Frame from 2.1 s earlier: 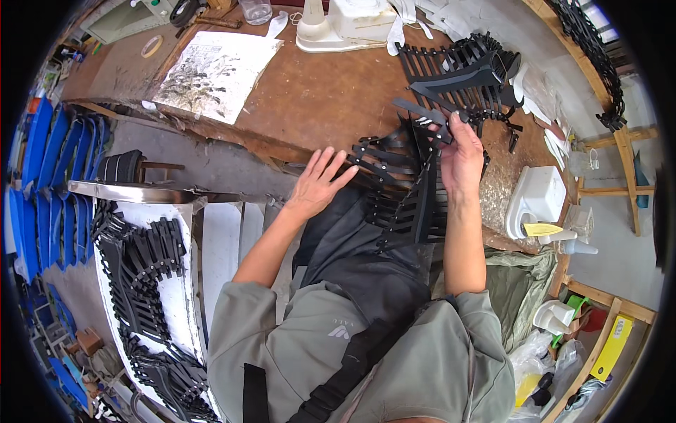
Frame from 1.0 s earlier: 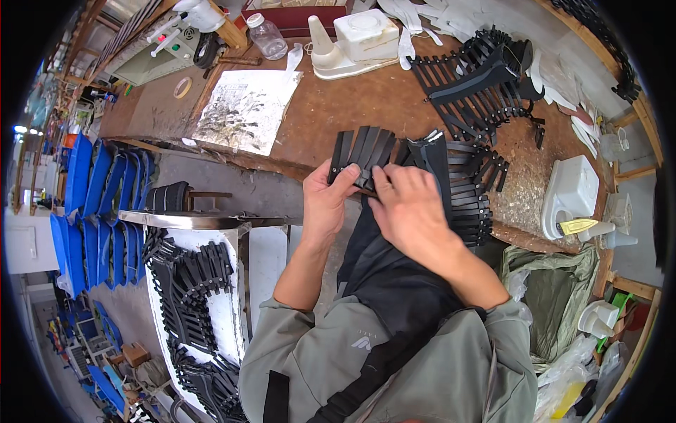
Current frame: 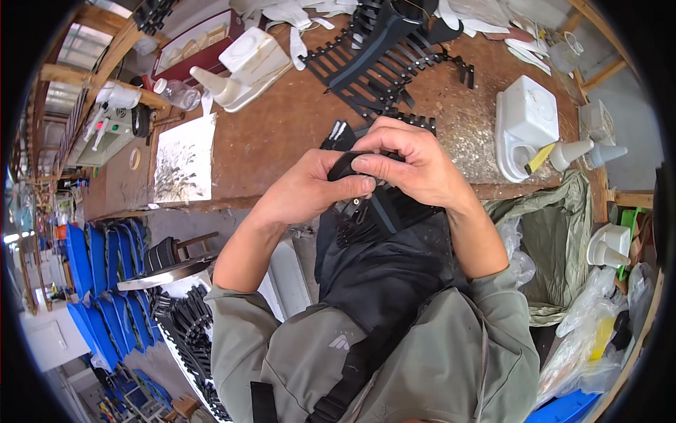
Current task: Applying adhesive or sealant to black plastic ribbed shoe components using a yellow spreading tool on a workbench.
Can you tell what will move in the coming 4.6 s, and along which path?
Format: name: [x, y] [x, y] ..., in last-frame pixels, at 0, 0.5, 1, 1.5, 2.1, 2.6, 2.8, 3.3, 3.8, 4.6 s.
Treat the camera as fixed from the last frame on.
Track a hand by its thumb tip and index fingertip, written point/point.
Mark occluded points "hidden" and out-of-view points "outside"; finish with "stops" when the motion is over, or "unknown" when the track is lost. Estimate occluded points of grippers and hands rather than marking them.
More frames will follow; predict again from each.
black ribbed shoe upper: [378, 201] [401, 196] [413, 185] [407, 177] [400, 158] [406, 157] [410, 154] [409, 158] [411, 157] [370, 178]
yellow spreading tool: [540, 159] [540, 159] [540, 159] [541, 176] [500, 145] [505, 128] [510, 122] [484, 148] [498, 139] [553, 144]
left hand: [371, 187]/[373, 184] [399, 178]/[398, 174] [383, 172]/[384, 165] [395, 172]/[395, 162] [430, 175]/[431, 163] [428, 177]/[426, 166] [422, 169]/[422, 160] [426, 179]/[425, 166] [419, 172]/[418, 161] [277, 173]/[278, 155]
right hand: [360, 166]/[356, 155] [396, 160]/[396, 150] [563, 161]/[571, 166] [539, 180]/[543, 170] [485, 147]/[488, 128] [485, 127]/[488, 113] [493, 133]/[492, 118] [465, 155]/[464, 131] [476, 143]/[483, 124] [544, 139]/[546, 137]

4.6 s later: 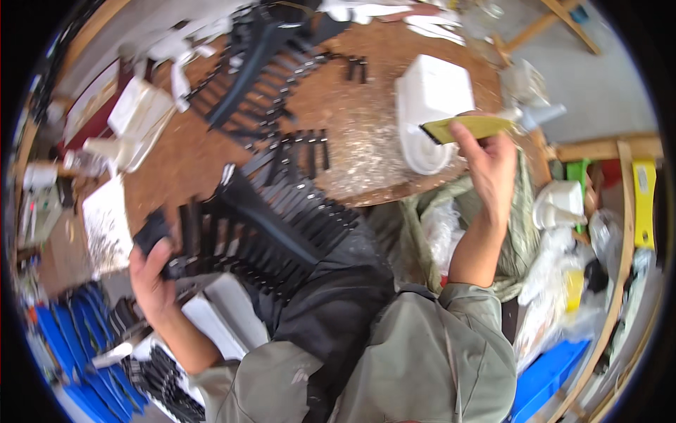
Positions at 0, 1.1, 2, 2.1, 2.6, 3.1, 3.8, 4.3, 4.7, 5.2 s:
black ribbed shoe upper: [259, 220] [230, 249] [234, 250] [233, 251] [232, 251] [235, 254] [267, 218] [268, 218] [264, 221] [237, 234]
yellow spreading tool: [467, 128] [425, 148] [425, 148] [425, 148] [425, 148] [425, 148] [449, 136] [459, 193] [472, 185] [480, 179]
left hand: [167, 246]/[166, 224] [168, 251]/[170, 244] [185, 242]/[192, 244] [189, 245]/[198, 236] [189, 236]/[202, 237] [201, 239]/[215, 236] [206, 225]/[214, 218] [205, 229]/[209, 222] [202, 231]/[208, 221] [215, 233]/[226, 221]
right hand: [454, 125]/[457, 121] [176, 230]/[185, 226] [177, 230]/[181, 226] [175, 230]/[180, 228] [190, 226]/[186, 217] [190, 223]/[186, 218] [448, 132]/[464, 125] [458, 187]/[455, 175] [466, 180]/[466, 174] [481, 173]/[479, 171]

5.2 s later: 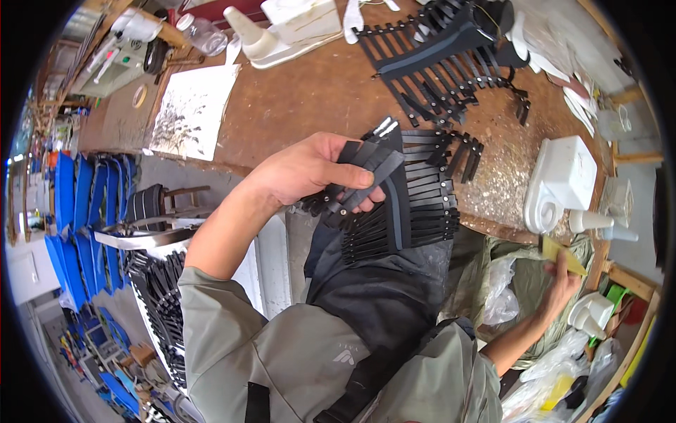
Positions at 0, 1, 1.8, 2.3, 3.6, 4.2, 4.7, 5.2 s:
black ribbed shoe upper: [393, 190] [394, 175] [393, 179] [399, 181] [366, 160] [380, 188] [359, 162] [366, 168]
yellow spreading tool: [563, 256] [450, 131] [421, 181] [445, 191] [568, 215] stops
left hand: [374, 177]/[384, 171] [383, 175]/[394, 170] [379, 179]/[390, 177] [374, 175]/[382, 168] [431, 176]/[447, 156] [434, 175]/[447, 151] [425, 182]/[421, 157] [440, 178]/[423, 144]
right hand: [567, 252]/[564, 249] [441, 139]/[448, 123] [404, 184]/[412, 159] [441, 178]/[449, 160] [466, 140]/[472, 113] [467, 197]/[477, 167] [469, 141]/[477, 137] [472, 171]/[474, 160]

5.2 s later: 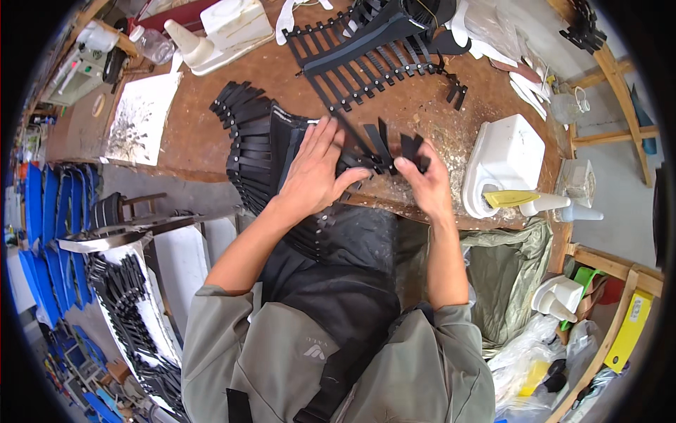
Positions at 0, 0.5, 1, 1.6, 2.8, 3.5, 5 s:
black ribbed shoe upper: [285, 164] [311, 159] [321, 167] [328, 167] [340, 172] [366, 169] [358, 163]
yellow spreading tool: [510, 198] [510, 198] [510, 198] [510, 198] [510, 198] [506, 197] [498, 226]
left hand: [361, 168]/[342, 137] [381, 164]/[389, 166] [404, 188]/[406, 194] [407, 197]/[404, 198] [412, 208]/[412, 205] [416, 202]/[414, 197] [417, 193]/[415, 185]
right hand: [394, 159]/[397, 147] [393, 186]/[398, 170] [420, 179]/[431, 160] [406, 184]/[407, 174] [410, 184]/[417, 167] [509, 192]/[520, 197] [504, 232]/[505, 222]

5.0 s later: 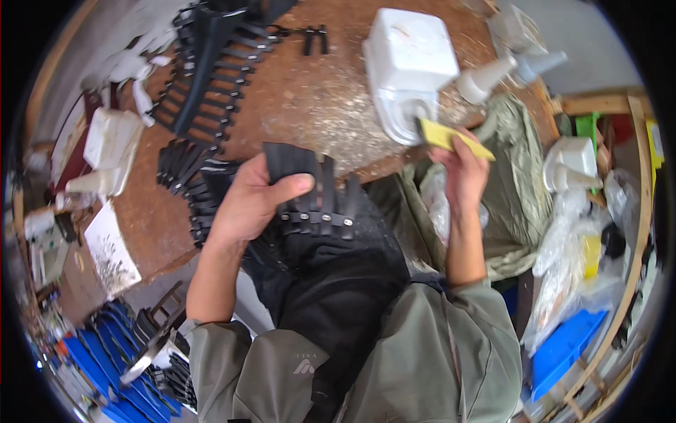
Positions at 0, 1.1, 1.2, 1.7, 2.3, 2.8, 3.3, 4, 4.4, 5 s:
yellow spreading tool: [454, 139] [306, 140] [326, 122] [355, 115] [385, 192] [379, 186] [373, 187] [372, 192] [382, 162] [392, 115]
left hand: [314, 179]/[312, 170] [319, 182]/[325, 168] [319, 180]/[324, 169] [318, 179]/[320, 172] [298, 164]/[299, 153] [264, 153]/[247, 140] [325, 176]/[318, 159] [329, 172]/[332, 164] [344, 200]/[346, 186] [346, 196]/[350, 177]
right hand: [465, 142]/[462, 128] [331, 145]/[329, 128] [346, 135]/[345, 118] [366, 131]/[367, 111] [376, 186]/[360, 173] [348, 185]/[368, 194] [343, 186]/[370, 193] [342, 187]/[356, 194] [355, 170]/[365, 156] [381, 122]/[379, 103]

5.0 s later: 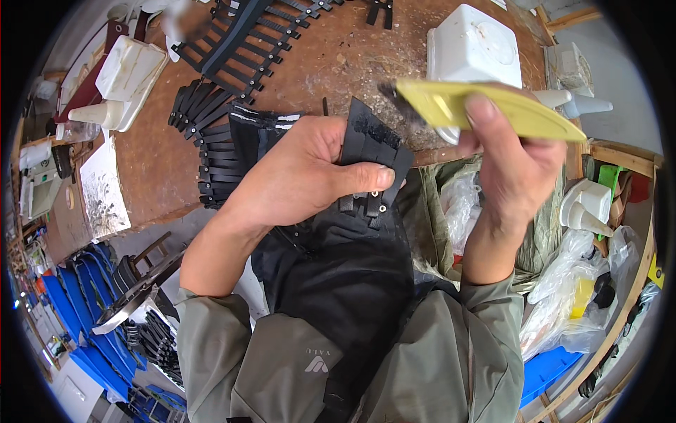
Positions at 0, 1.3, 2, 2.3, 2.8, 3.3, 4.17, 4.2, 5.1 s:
black ribbed shoe upper: [264, 159] [271, 149] [287, 147] [263, 151] [269, 144] hidden hidden hidden hidden
yellow spreading tool: [484, 109] [529, 109] [496, 115] stops
black ribbed shoe upper: [235, 37] [235, 37] [235, 37] [235, 37] [235, 37] [235, 37] outside outside [254, 200]
left hand: [396, 180]/[399, 161] [388, 178]/[389, 144] [290, 210]/[255, 175] [238, 241]/[264, 231] [137, 273]/[115, 207] unknown
right hand: [459, 111]/[460, 91] [504, 100]/[510, 89] [341, 201]/[331, 177] [287, 165]/[276, 155] [412, 242]/[449, 128] unknown

